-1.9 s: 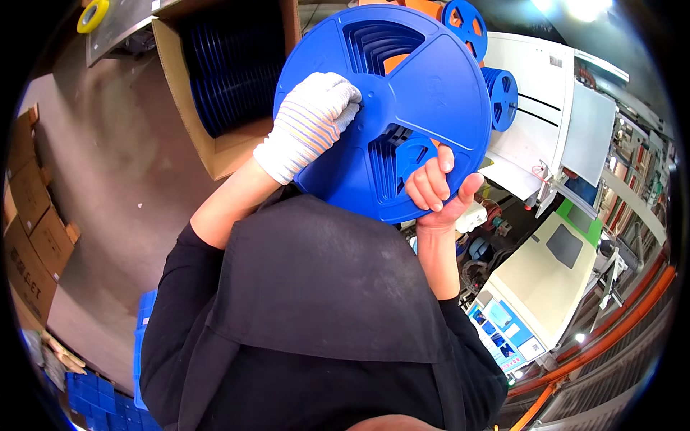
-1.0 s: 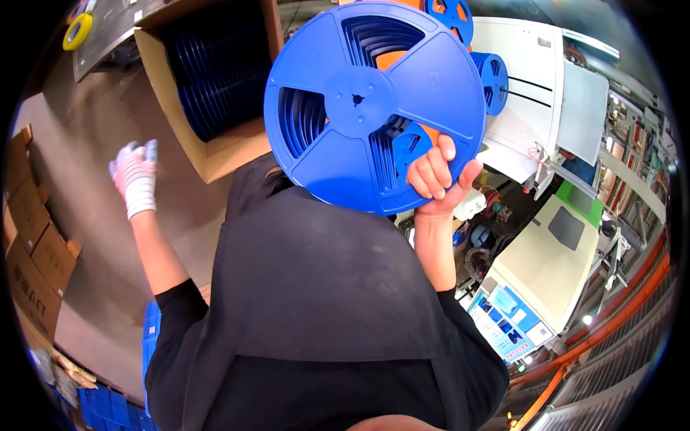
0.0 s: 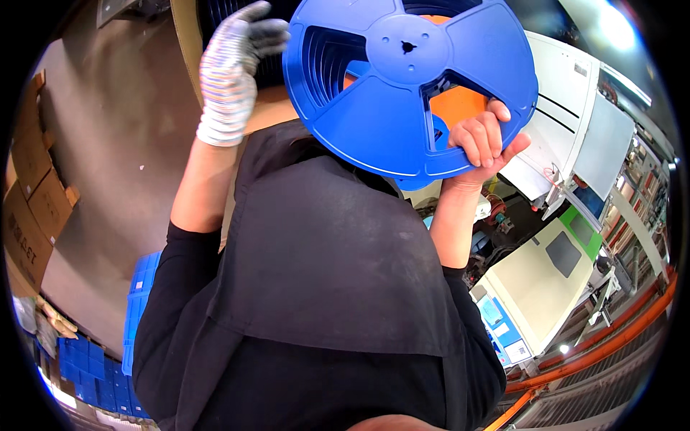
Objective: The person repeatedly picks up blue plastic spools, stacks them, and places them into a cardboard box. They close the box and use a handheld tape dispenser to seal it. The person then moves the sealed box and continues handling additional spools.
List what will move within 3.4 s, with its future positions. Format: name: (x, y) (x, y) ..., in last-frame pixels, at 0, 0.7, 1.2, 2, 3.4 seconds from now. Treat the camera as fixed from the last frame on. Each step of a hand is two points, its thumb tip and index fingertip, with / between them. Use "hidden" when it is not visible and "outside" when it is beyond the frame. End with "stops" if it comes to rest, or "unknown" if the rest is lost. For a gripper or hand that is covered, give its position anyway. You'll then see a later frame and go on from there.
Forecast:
blue plastic spool: (408, 54) (393, 59) (275, 39) (295, 36) hidden
blue plastic spool: hidden hidden (434, 94) (429, 99) (452, 153)
blue plastic spool: (410, 73) (429, 67) (440, 101) (437, 103) (457, 161)
left hand: (241, 20)/(263, 8) (383, 82)/(352, 35) (241, 61)/(313, 39) (255, 59)/(347, 40) unknown
right hand: (529, 141)/(507, 117) (478, 123)/(413, 73) (486, 116)/(465, 100) (496, 128)/(475, 106) (497, 192)/(487, 171)

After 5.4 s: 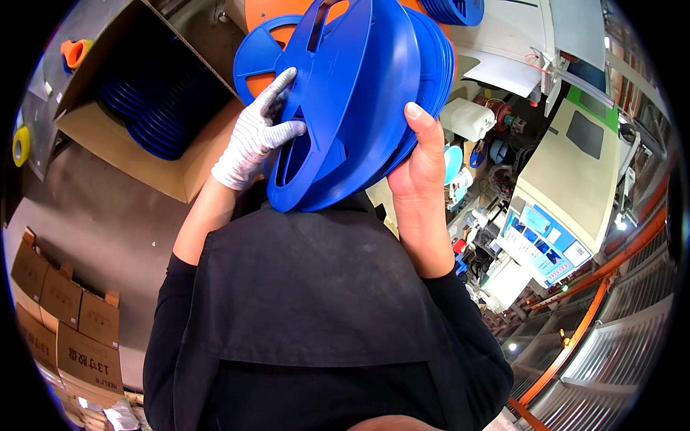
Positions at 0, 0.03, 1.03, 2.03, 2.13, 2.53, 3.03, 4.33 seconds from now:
blue plastic spool: (329, 102) (329, 102) (225, 77) (252, 69) (237, 56) (202, 78) (102, 137) (207, 100)
blue plastic spool: (404, 102) (405, 102) (232, 73) (256, 59) (238, 45) (202, 72) (94, 137) (214, 94)
blue plastic spool: (420, 92) (421, 91) (375, 93) (394, 102) (393, 102) (384, 81) (380, 73) (369, 96)
left hand: (308, 128)/(296, 74) (308, 128)/(295, 74) (196, 119)/(267, 71) (223, 81)/(293, 52) (206, 70)/(282, 40) (162, 91)/(239, 43) (92, 198)/(113, 109) (197, 140)/(256, 90)
right hand: (411, 103)/(400, 73) (411, 105)/(400, 74) (470, 106)/(432, 92) (461, 118)/(440, 105) (465, 118)/(445, 103) (475, 131)/(455, 114) (497, 143)/(475, 121) (445, 106)/(418, 92)

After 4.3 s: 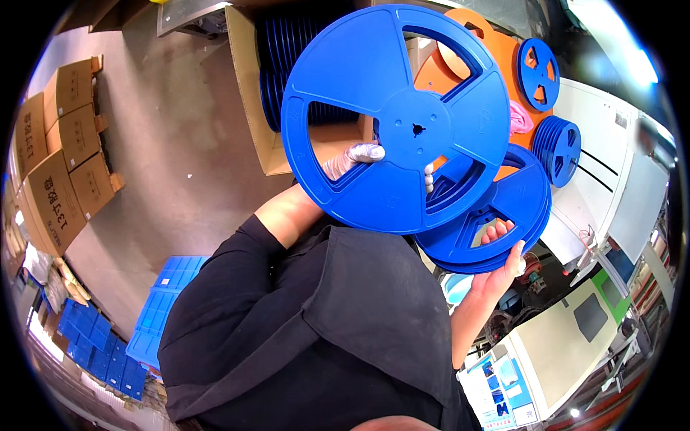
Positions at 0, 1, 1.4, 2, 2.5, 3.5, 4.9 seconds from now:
blue plastic spool: (404, 127) (387, 100) (295, 61) (260, 106) (268, 64) hidden hidden
blue plastic spool: (413, 128) (390, 91) (287, 57) (272, 102) (281, 64) hidden hidden
blue plastic spool: (480, 205) (497, 193) (504, 193) (483, 183) (475, 180) (455, 149) (485, 159)
left hand: (385, 149)/(431, 149) (358, 99)/(417, 108) (252, 96)/(328, 71) (282, 107)/(278, 103) (286, 63)/(282, 61) (395, 113)/(399, 95) (232, 128)/(218, 107)
right hand: (523, 242)/(510, 222) (535, 277)/(526, 248) (535, 277)/(535, 264) (540, 254)/(526, 228) (537, 242)/(521, 218) (541, 226)/(518, 204) (556, 251)/(543, 232)

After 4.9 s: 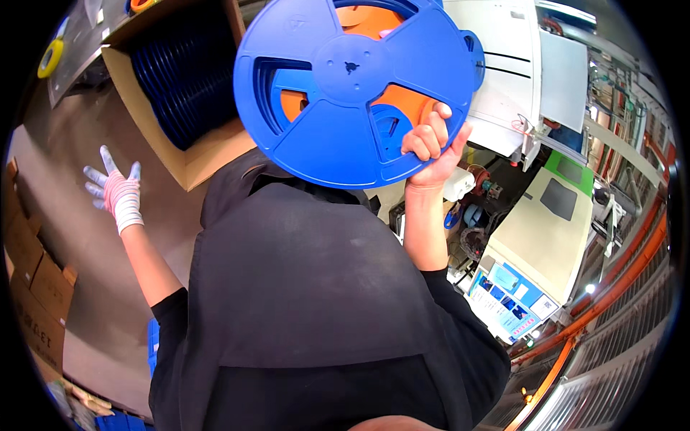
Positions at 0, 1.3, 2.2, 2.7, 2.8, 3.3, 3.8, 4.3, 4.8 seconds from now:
blue plastic spool: (351, 71) (294, 81) (246, 55) (228, 61) (215, 66) (130, 94) (286, 80) (292, 79) (299, 78)
blue plastic spool: hidden (339, 73) (392, 104) (390, 91) (389, 79) (387, 75) (286, 70) (293, 71) (302, 72)
left hand: (129, 164)/(111, 150) (298, 77)/(314, 79) (213, 72)/(279, 45) (188, 77)/(254, 49) (178, 83)/(246, 53) (108, 137)/(152, 72) (243, 98)/(303, 77) unknown
right hand: (474, 126)/(450, 113) (346, 115)/(329, 84) (468, 120)/(437, 107) (474, 125)/(449, 112) (476, 131)/(453, 115) (478, 138)/(460, 128) (404, 103)/(401, 88) (342, 73)/(350, 58) (340, 74)/(344, 72)

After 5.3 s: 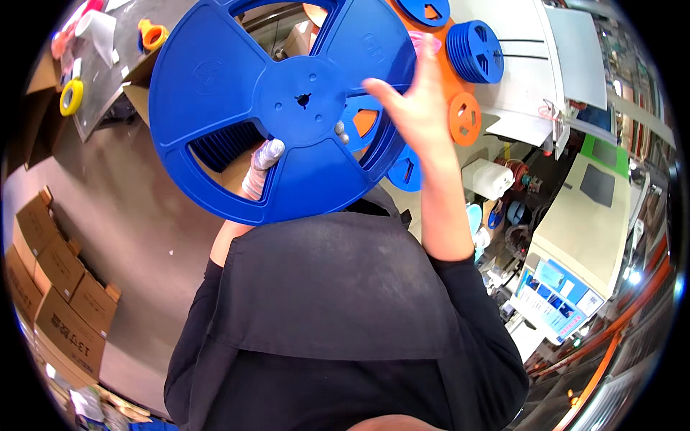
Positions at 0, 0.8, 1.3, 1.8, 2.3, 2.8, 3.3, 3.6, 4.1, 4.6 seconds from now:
blue plastic spool: (296, 106) (290, 124) (293, 131) (293, 131) (285, 120) (226, 144) (271, 100) (284, 99) (252, 95) (198, 166)
blue plastic spool: (301, 101) (295, 121) (303, 125) (305, 125) (282, 109) (348, 61) (276, 90) (289, 93) (249, 85) (202, 155)
left hand: (281, 142)/(323, 106) (277, 163)/(323, 124) (269, 163)/(311, 125) (268, 165)/(315, 127) (263, 140)/(316, 113) (243, 130)/(252, 132) (264, 124)/(303, 95) (272, 127)/(315, 100) (228, 108)/(281, 91) (205, 165)/(220, 148)
right hand: (365, 82)/(423, 35) (412, 69)/(426, 55) (318, 124)/(320, 116) (409, 90)/(416, 92) (399, 131)/(403, 118) (418, 94)/(413, 87) (276, 214)/(238, 188) (414, 94)/(405, 70) (412, 74)/(403, 57) (314, 83)/(306, 71)

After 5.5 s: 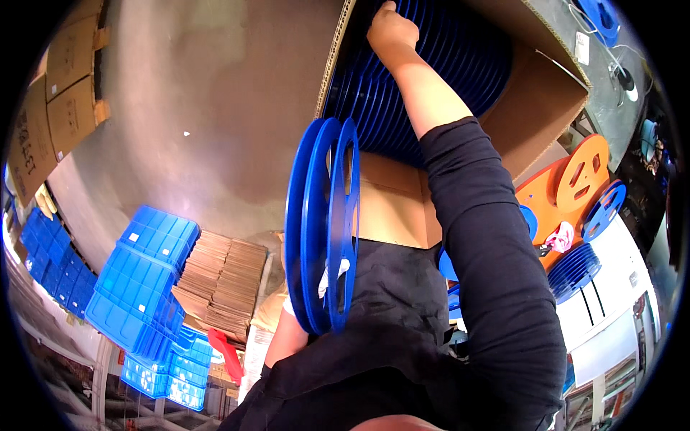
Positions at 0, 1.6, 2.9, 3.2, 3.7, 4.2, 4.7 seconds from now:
blue plastic spool: (309, 226) (301, 230) (271, 253) (283, 254) (293, 253) (338, 200) (297, 161)
blue plastic spool: (336, 224) (327, 228) (429, 68) (418, 60) (394, 69) hidden hidden
left hand: (345, 250)/(333, 227) (335, 249)/(323, 225) (307, 290)/(302, 256) (313, 288)/(309, 258) (322, 289)/(314, 259) (327, 236)/(314, 199) (322, 193)/(315, 166)
right hand: (380, 21)/(391, 8) (379, 82)/(403, 59) (524, 124)/(493, 98) (508, 103)/(480, 84) (441, 73)/(411, 70) (396, 140)/(412, 123) (349, 132)/(327, 109)

